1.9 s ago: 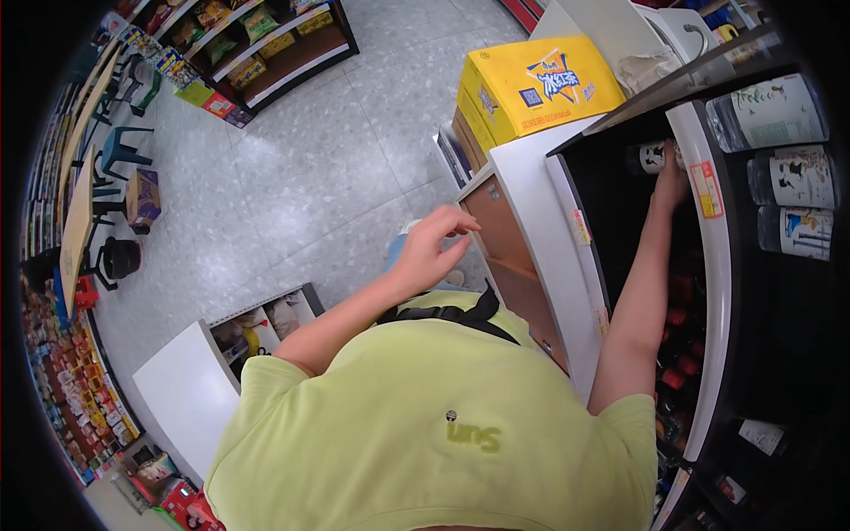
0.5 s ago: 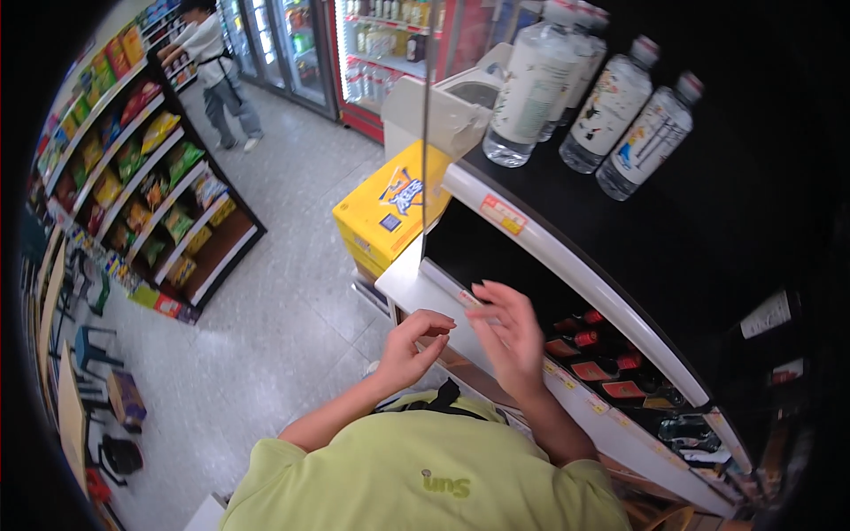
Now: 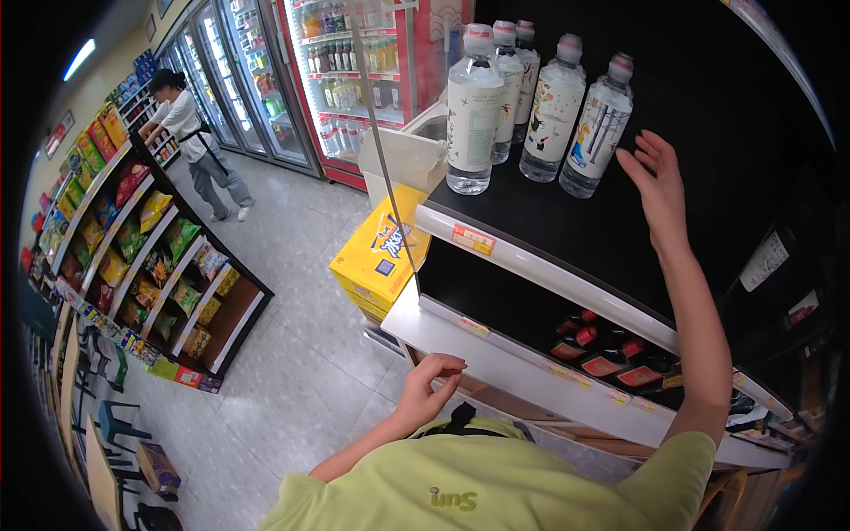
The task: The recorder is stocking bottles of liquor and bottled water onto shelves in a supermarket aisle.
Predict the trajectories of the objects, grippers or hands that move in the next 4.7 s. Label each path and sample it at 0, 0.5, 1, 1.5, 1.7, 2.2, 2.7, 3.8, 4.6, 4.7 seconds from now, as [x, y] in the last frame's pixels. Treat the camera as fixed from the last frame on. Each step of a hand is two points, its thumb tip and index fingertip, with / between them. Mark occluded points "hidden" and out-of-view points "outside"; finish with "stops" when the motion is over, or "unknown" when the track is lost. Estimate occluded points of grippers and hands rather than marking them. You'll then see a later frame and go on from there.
water bottle with blue winter-tree label: [598, 129] [602, 130] [666, 183] [533, 373] [498, 361] [511, 271] [514, 224] [517, 216] [509, 223] [509, 223]
left hand: [457, 377]/[461, 366] [440, 387]/[444, 375] [445, 384]/[449, 373] [443, 385]/[446, 374] [442, 387]/[446, 376] [439, 391]/[442, 381] [422, 401]/[423, 389] stops
right hand: [617, 154]/[639, 135] [585, 136]/[594, 123] [682, 193]/[687, 170] [520, 410]/[526, 355] [496, 390]/[496, 356] [509, 259]/[523, 244] [512, 206]/[527, 199] [511, 227]/[525, 220] [482, 229]/[487, 221] [496, 232]/[502, 227]

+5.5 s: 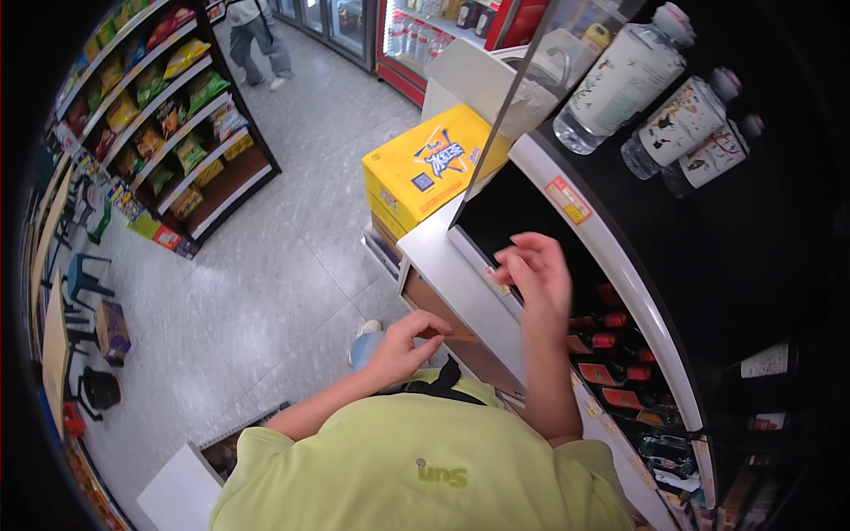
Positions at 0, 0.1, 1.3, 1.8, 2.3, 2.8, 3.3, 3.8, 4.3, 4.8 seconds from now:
water bottle with green-lettered label: [619, 80] [619, 80] [652, 113] [615, 374] [517, 299] [553, 203] [549, 177] [546, 174] [526, 188] [526, 188]
left hand: [440, 340]/[446, 330] [447, 339]/[453, 328] [430, 329]/[435, 319] [439, 334]/[446, 324] [423, 340]/[429, 331] [421, 344]/[426, 333] [411, 342]/[416, 333] [418, 338]/[425, 328] [431, 336]/[437, 326] [443, 336]/[450, 326]
right hand: [515, 258]/[519, 242] [597, 303]/[614, 272] [630, 118]/[655, 93] [586, 393]/[628, 315] [515, 301]/[521, 274] [550, 191]/[574, 178] [538, 168]/[570, 157] [530, 173]/[565, 167] [503, 263]/[516, 240] [684, 306]/[704, 277]

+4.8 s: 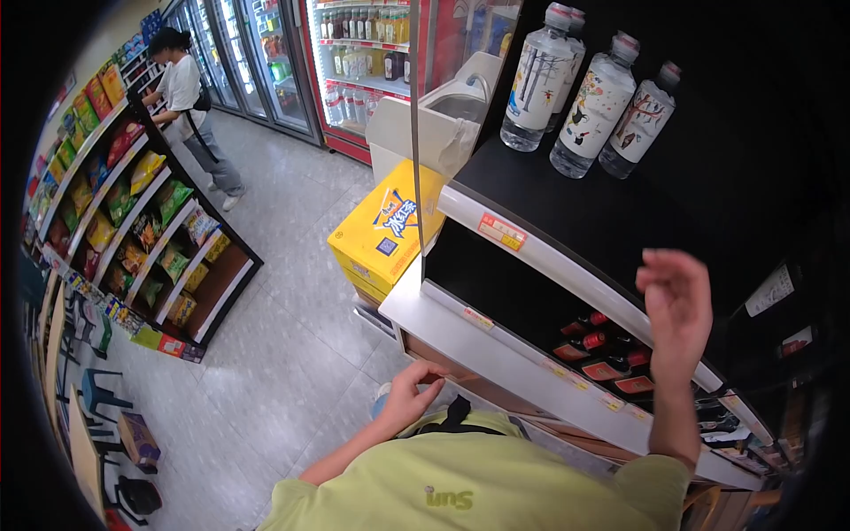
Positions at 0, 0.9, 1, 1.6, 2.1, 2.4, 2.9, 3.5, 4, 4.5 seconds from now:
water bottle with colorful autumn label: [595, 110] [595, 108] [598, 111] [681, 191] [575, 362] [508, 353] [531, 253] [518, 229] stops
left hand: [442, 382]/[445, 372] [430, 388]/[433, 378] [429, 388]/[432, 378] [436, 387]/[439, 378] [435, 389]/[438, 380] [434, 393]/[437, 384] [433, 399]/[436, 389] [424, 403]/[426, 392] [435, 397]/[437, 387] [437, 396]/[439, 386]
right hand: [645, 287]/[658, 252] [572, 111]/[587, 96] [575, 116]/[588, 100] [664, 205]/[695, 160] [542, 400]/[563, 317] [503, 382]/[499, 340] [520, 249]/[535, 229] [512, 215]/[527, 204] [503, 236]/[533, 220] [501, 237]/[531, 222]

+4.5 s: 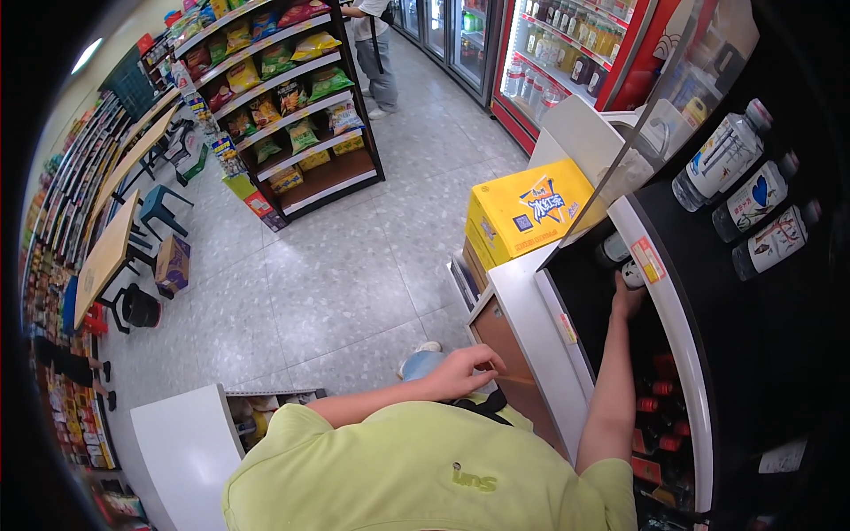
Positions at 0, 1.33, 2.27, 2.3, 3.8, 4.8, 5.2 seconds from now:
water bottle with red antler label: [776, 242] [776, 242] [782, 270] [782, 274] [603, 324] [613, 256] [611, 253]
right hand: [615, 273]/[645, 276] [791, 319]/[796, 301] [772, 259]/[775, 261] [775, 263]/[776, 263] [591, 334]/[598, 317] [593, 253]/[622, 250] [592, 250]/[625, 251]

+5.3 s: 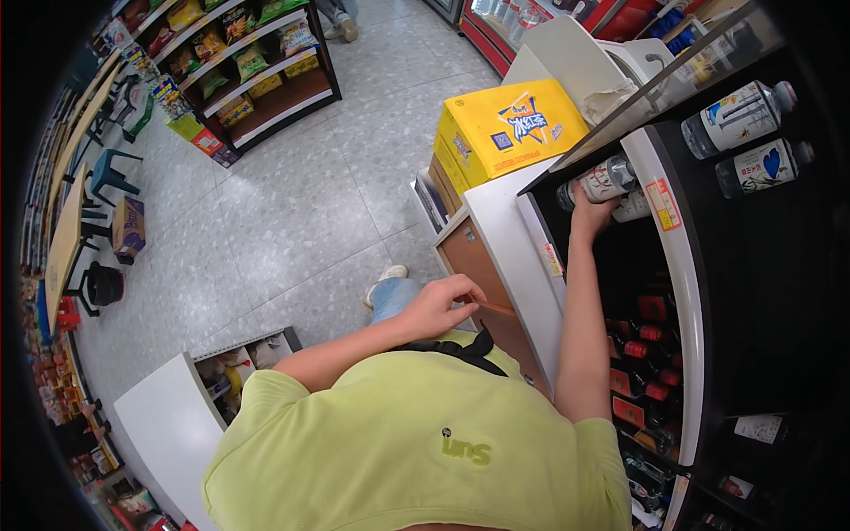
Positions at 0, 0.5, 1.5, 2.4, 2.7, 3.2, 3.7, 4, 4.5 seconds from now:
water bottle with blue bird label: [764, 167] [764, 167] [764, 167] [764, 167] [758, 165] [763, 183] [796, 305] [744, 418] [562, 320]
right hand: [575, 180]/[615, 185] [566, 185]/[599, 189] [562, 225]/[577, 214] [773, 192]/[781, 203] [755, 158]/[757, 165] [750, 176]/[761, 175] [781, 307]/[802, 295] [730, 424]/[775, 385] [541, 346]/[554, 309]

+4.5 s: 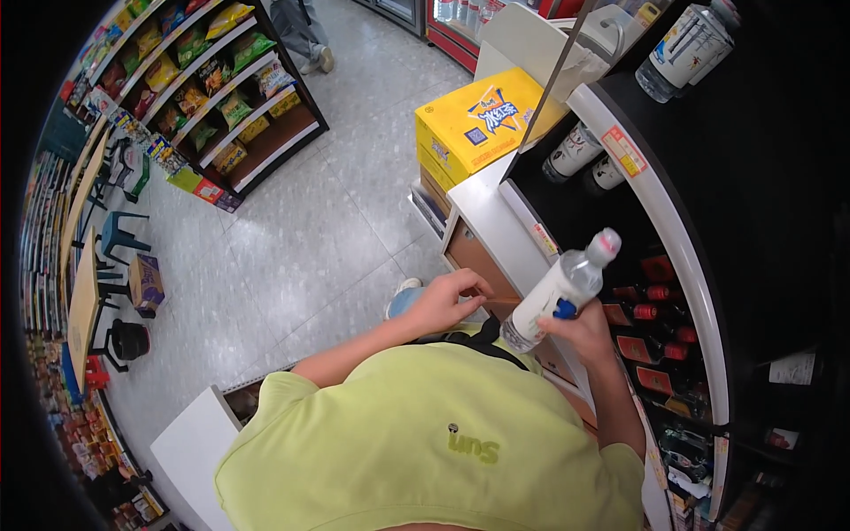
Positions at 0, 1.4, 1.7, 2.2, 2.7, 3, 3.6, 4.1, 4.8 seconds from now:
water bottle with blue bird label: [559, 293] [598, 187] stops
water bottle with blue winter-tree label: [685, 50] [685, 50] [685, 50] [685, 50] [685, 50] [685, 50] [685, 50] [680, 41] [740, 79]
left hand: [481, 301]/[486, 294] [478, 304]/[483, 296] [481, 303]/[486, 296] [479, 302]/[485, 296] [475, 303]/[480, 295] [484, 296]/[490, 286] [667, 176]/[677, 109] [691, 74]/[656, 25] [724, 114]/[720, 59]
right hand: [543, 323]/[551, 285] [584, 182]/[614, 177] [582, 184]/[612, 184] [572, 193]/[597, 190] [572, 197]/[593, 194] [567, 216]/[591, 204] [666, 286]/[681, 280] stops

